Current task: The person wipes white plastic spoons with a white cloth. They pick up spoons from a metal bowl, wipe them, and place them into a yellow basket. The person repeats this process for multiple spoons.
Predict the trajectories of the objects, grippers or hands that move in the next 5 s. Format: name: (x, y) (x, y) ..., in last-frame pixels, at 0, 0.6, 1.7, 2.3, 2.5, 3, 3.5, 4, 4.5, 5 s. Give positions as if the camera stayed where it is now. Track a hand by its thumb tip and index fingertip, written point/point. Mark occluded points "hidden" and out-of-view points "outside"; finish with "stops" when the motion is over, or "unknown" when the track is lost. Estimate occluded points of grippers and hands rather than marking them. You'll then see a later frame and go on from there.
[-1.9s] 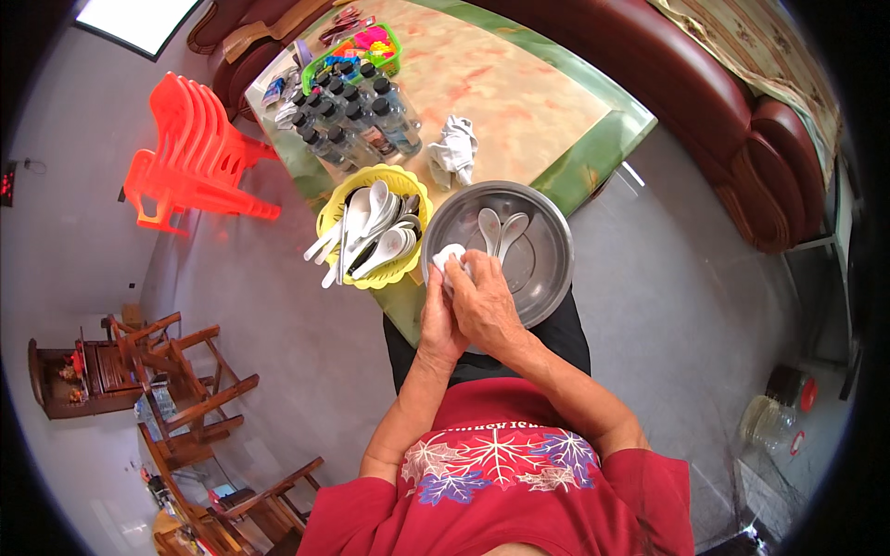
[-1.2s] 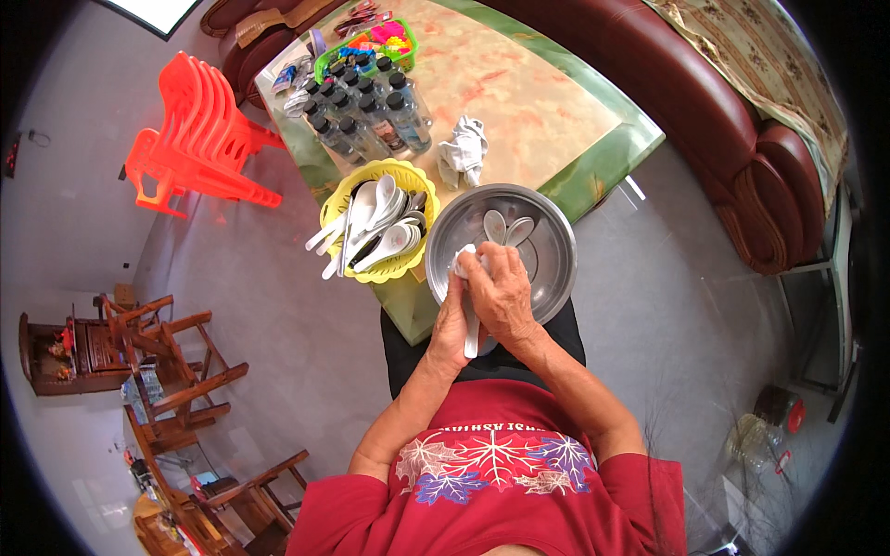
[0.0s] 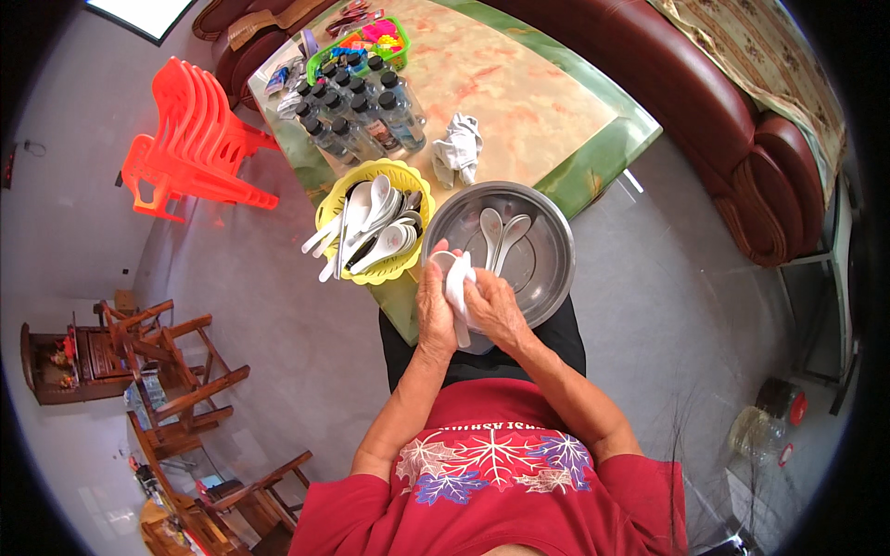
white wiping cloth: (460, 282) (464, 275) (461, 363) (471, 355) (475, 351) (487, 349) (485, 357) (482, 366) (510, 299) (475, 246)
white plastic soup spoon: (451, 289) (443, 302) (388, 241) stops
left hand: (428, 262)/(445, 244) (429, 269)/(453, 242) (381, 243)/(379, 231) (446, 247)/(440, 235) (492, 266)/(475, 261) (490, 262)/(484, 269) (464, 249)/(459, 255) (453, 256)/(449, 253) (459, 265)/(457, 276) (474, 277)/(482, 293)
right hand: (465, 284)/(463, 282) (477, 281)/(465, 256) (466, 359)/(455, 353) (477, 349)/(464, 344) (484, 347)/(470, 340) (498, 345)/(481, 339) (495, 354)/(482, 348) (492, 362)/(480, 355) (522, 306)/(519, 282) (486, 264)/(486, 247)

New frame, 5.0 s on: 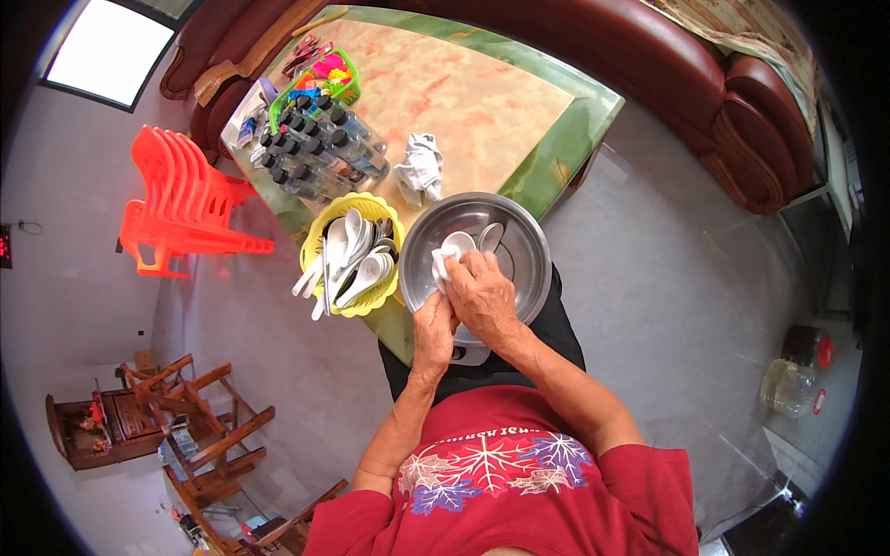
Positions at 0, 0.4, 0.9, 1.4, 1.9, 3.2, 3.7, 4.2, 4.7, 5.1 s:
white wiping cloth: (444, 264) (453, 261) (469, 236) (448, 291) (468, 296) (475, 264) (455, 289) (512, 265) (464, 274) (453, 291)
white plastic soup spoon: (456, 247) (457, 293) (458, 274) (457, 268) (471, 270) (460, 304) (444, 263) (441, 269) (449, 282) (456, 293)
left hand: (447, 295)/(459, 308) (456, 313)/(467, 317) (442, 282)/(461, 277) (419, 284)/(456, 271) (461, 294)/(445, 271) (474, 312)/(474, 297) (411, 285)/(453, 268) (440, 289)/(446, 284) (470, 309)/(479, 296) (465, 307)/(474, 304)
right hand: (458, 280)/(453, 263) (465, 271)/(464, 255) (468, 250)/(474, 229) (458, 308)/(459, 297) (478, 307)/(473, 288) (483, 233)/(466, 246) (451, 311)/(459, 272) (515, 295)/(522, 253) (468, 280)/(468, 250) (454, 295)/(454, 278)

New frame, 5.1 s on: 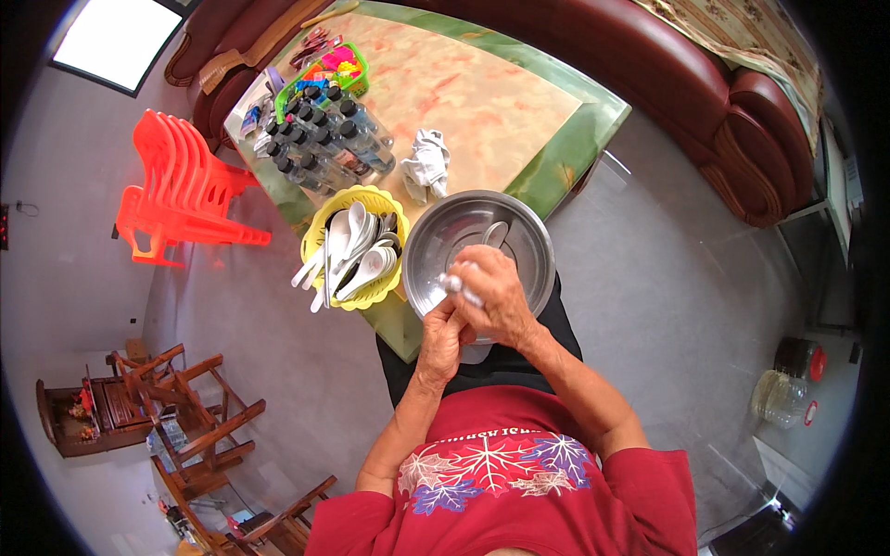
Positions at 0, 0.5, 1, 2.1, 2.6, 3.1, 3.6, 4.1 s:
white wiping cloth: (459, 286) (493, 256) (465, 246) (467, 267) (466, 269) (456, 314) (419, 282) (442, 333)
white plastic soup spoon: (462, 288) (470, 302) (455, 273) (458, 294) (453, 274) (439, 277) (427, 282) (414, 288)
left hand: (469, 304)/(478, 300) (481, 303)/(476, 278) (444, 285)/(467, 274) (451, 289)/(467, 295) (438, 285)/(459, 273) (433, 285)/(452, 271) (426, 291)/(465, 262) (417, 287)/(442, 262)
right hand: (459, 291)/(460, 273) (501, 230)/(491, 241) (465, 265)/(479, 229) (474, 272)/(464, 252) (461, 282)/(467, 265) (452, 325)/(454, 313) (424, 289)/(422, 260) (450, 339)/(441, 309)

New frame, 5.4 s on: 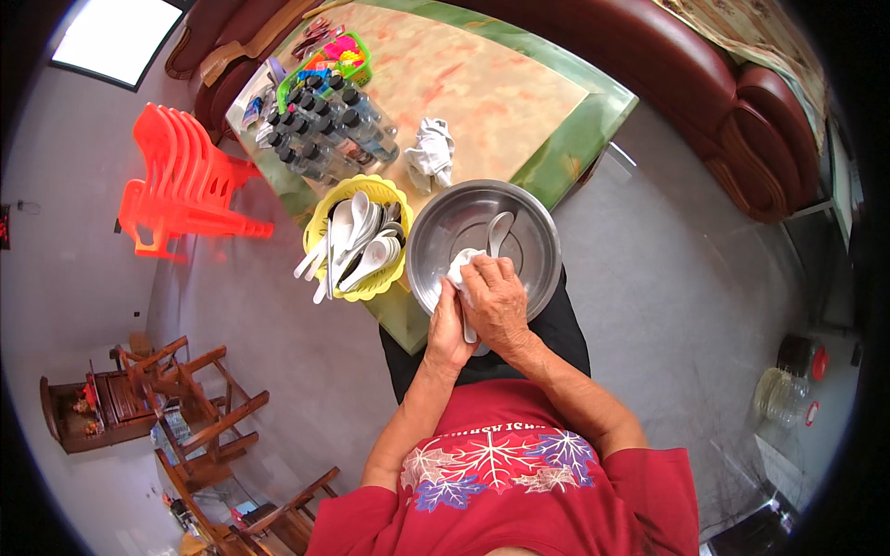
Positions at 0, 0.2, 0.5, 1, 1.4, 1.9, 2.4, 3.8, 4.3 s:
white wiping cloth: (463, 265) (446, 307) (459, 349) (481, 264) (462, 271) (454, 326) (481, 257) (460, 362) (465, 354)
white plastic soup spoon: (466, 314) (454, 279) (451, 285) (471, 302) (458, 316) (456, 283) (464, 287) (350, 228) (355, 212)
left hand: (443, 281)/(473, 267) (423, 283)/(462, 269) (434, 286)/(463, 280) (490, 312)/(444, 267) (441, 280)/(450, 261) (436, 287)/(466, 275) (455, 285)/(469, 281) (342, 236)/(339, 237) (405, 221)/(397, 217)
right hand: (469, 291)/(468, 272) (459, 321)/(455, 307) (463, 353)/(456, 337) (481, 264)/(478, 262) (466, 283)/(467, 265) (464, 330)/(458, 316) (481, 253)/(474, 245) (469, 362)/(461, 353) (474, 354)/(465, 345)

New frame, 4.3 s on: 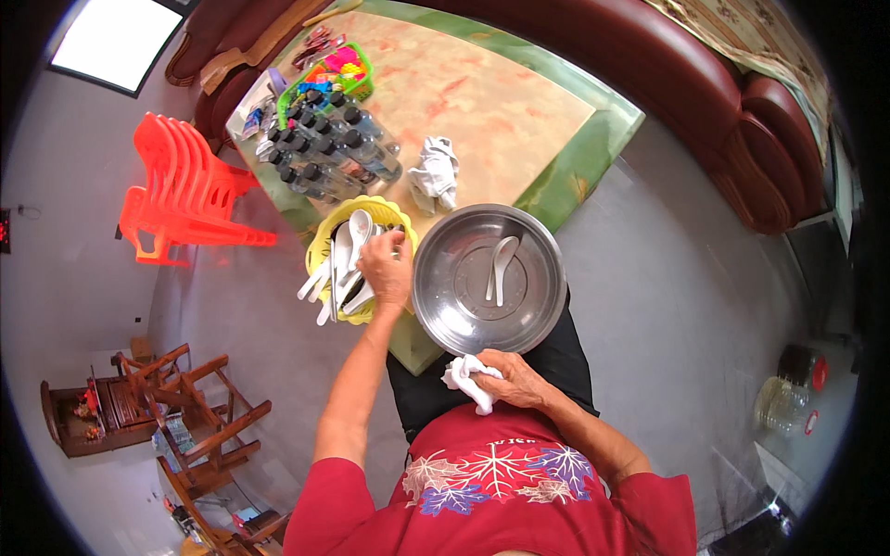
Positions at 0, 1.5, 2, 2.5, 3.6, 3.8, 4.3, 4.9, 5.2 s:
white wiping cloth: (470, 379) (507, 315) (476, 299) (471, 268) (462, 283) (468, 337) (471, 291) (470, 291) (488, 272)
white plastic soup spoon: (503, 259) (477, 270) (487, 282) (470, 306) (474, 272) (460, 287) (466, 304) (474, 328) (478, 341)
left hand: (410, 243)/(401, 239) (469, 296)/(472, 295) (448, 301)/(479, 304) (451, 305)/(484, 309) (441, 301)/(478, 284) (435, 297)/(467, 291) (475, 318)/(494, 335) (462, 322)/(478, 336) (465, 309)/(482, 317)
right hand: (479, 380)/(470, 369) (512, 321)/(515, 298) (476, 320)/(480, 304) (483, 278)/(486, 264) (466, 302)/(473, 285) (467, 347)/(473, 333) (472, 293)/(475, 271) (463, 304)/(473, 262) (493, 245)/(477, 261)

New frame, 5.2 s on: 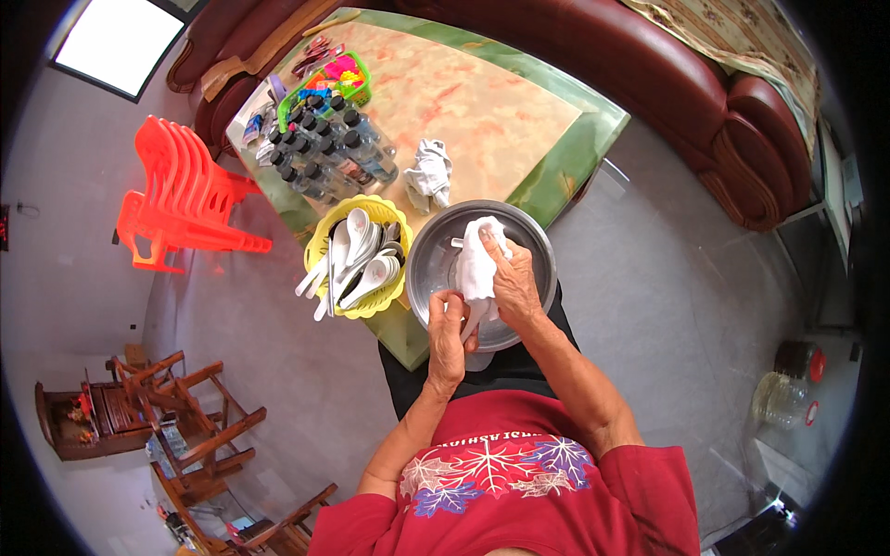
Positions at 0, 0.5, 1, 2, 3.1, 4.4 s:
white wiping cloth: (480, 259) (440, 295) (448, 270) (448, 274) (455, 338) (450, 291)
white plastic soup spoon: (471, 322) hidden hidden hidden (442, 288) (454, 286)
left hand: (458, 295)/(475, 305) (416, 308)/(442, 280) (441, 292)/(455, 278) (426, 289)/(435, 273) (418, 292)/(448, 285) (436, 293)/(467, 280)
right hand: (484, 232)/(469, 250) (450, 321)/(447, 288) (466, 262)/(461, 259) (452, 291)/(453, 264) (456, 361)/(449, 348) (455, 306)/(458, 290)

